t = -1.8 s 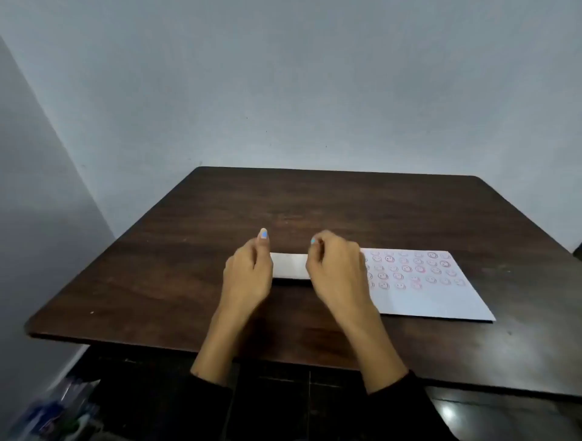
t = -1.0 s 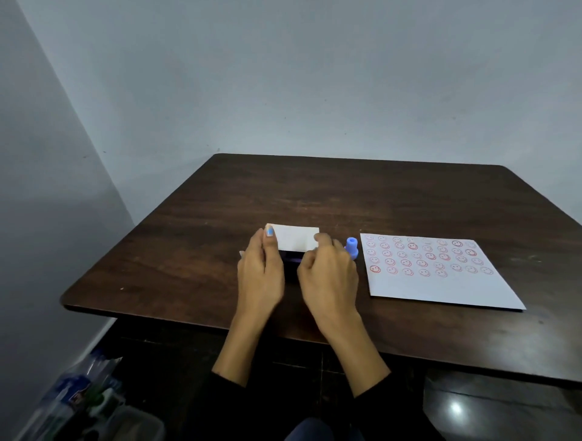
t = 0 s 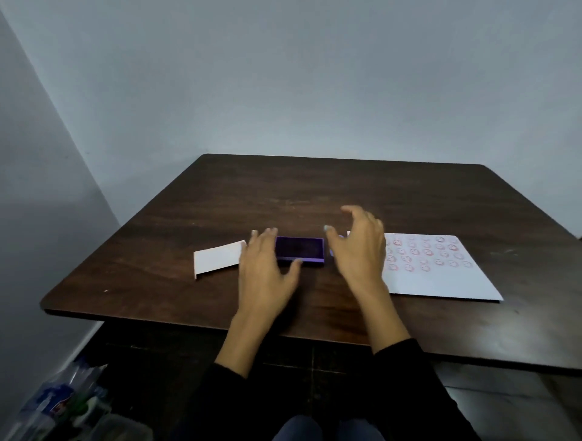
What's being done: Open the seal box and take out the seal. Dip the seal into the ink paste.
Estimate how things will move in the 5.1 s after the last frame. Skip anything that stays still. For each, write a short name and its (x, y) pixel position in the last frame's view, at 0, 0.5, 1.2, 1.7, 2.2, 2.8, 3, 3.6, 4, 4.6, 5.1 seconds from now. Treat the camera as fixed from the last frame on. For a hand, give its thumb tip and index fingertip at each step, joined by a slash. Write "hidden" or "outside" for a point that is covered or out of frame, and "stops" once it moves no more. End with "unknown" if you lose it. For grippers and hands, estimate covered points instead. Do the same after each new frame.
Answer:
small blue seal stamp: (342, 233) (345, 224) (341, 228) (339, 230) (361, 211) (370, 206) (372, 207) (301, 231) (291, 242) stops
round blue seal cap: (339, 243) (340, 233) (341, 239) (337, 239) (345, 251) (346, 262) stops
left hand: (299, 256)/(272, 225) (342, 235)/(332, 225) (343, 237)/(334, 229) (335, 240)/(329, 232) (347, 252)/(336, 248) (313, 261)/(286, 217) (307, 262)/(283, 224) (305, 262)/(283, 231) (298, 260)/(285, 230) stops
right hand: (328, 226)/(343, 207) (337, 219)/(343, 220) (330, 224)/(343, 220) (333, 230)/(338, 220) (365, 211)/(363, 201) (376, 202)/(369, 200) (377, 203)/(371, 200) (300, 231)/(298, 218) (290, 245)/(285, 230) stops

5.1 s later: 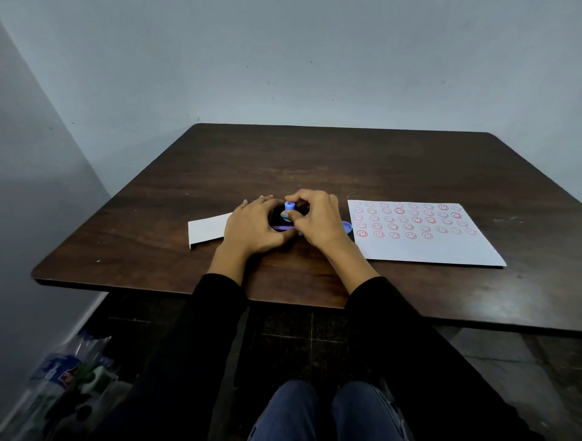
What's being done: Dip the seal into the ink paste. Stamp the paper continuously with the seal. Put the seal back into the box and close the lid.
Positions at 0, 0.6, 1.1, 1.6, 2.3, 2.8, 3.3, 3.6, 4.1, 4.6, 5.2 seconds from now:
small blue seal stamp: (289, 209) (289, 210) (422, 173) (457, 209) (449, 226) (446, 229) (445, 230) (446, 229) (445, 228) (518, 195) (515, 191)
left hand: (297, 228)/(284, 201) (295, 227)/(284, 201) (329, 214)/(320, 197) (358, 227)/(353, 206) (390, 233)/(391, 219) (391, 235)/(390, 219) (391, 235)/(391, 219) (391, 235)/(390, 220) (389, 235)/(390, 220) (390, 236)/(394, 220) (341, 235)/(330, 213)
right hand: (287, 212)/(285, 199) (291, 212)/(286, 197) (419, 172)/(428, 162) (458, 205)/(462, 202) (455, 222)/(458, 211) (451, 226)/(450, 216) (445, 233)/(444, 220) (441, 231)/(446, 222) (440, 231)/(447, 223) (508, 193)/(521, 191) (509, 183)/(522, 183)

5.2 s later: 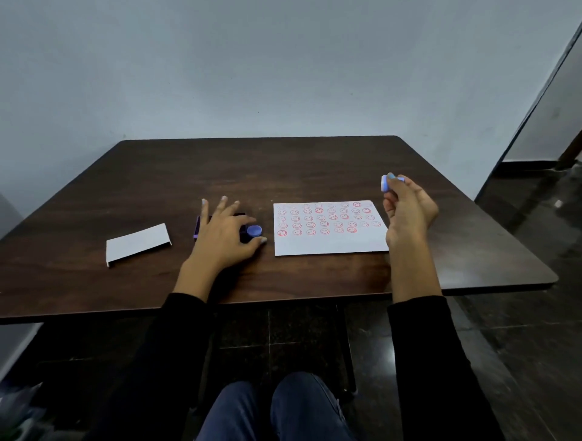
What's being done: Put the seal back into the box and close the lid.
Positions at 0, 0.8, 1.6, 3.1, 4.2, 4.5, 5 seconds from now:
white ink pad lid: (137, 243) (137, 243) (137, 243) (137, 243) (138, 238) (198, 211) (221, 218)
small blue seal stamp: (390, 183) (271, 172) (255, 191) (264, 213) stops
round blue seal cap: (254, 230) (244, 203) (246, 197) (262, 223) (269, 222) stops
left hand: (263, 236)/(253, 217) (248, 201)/(243, 193) (252, 199)/(243, 185) (200, 200)/(195, 185) (106, 235)/(114, 240) (167, 220)/(165, 205) (191, 225)/(190, 210)
right hand: (385, 176)/(395, 176) (272, 170)/(275, 165) (251, 188)/(253, 182) (260, 212)/(257, 203) (152, 238)/(161, 219) (213, 219)/(221, 195) (233, 231)/(243, 209)

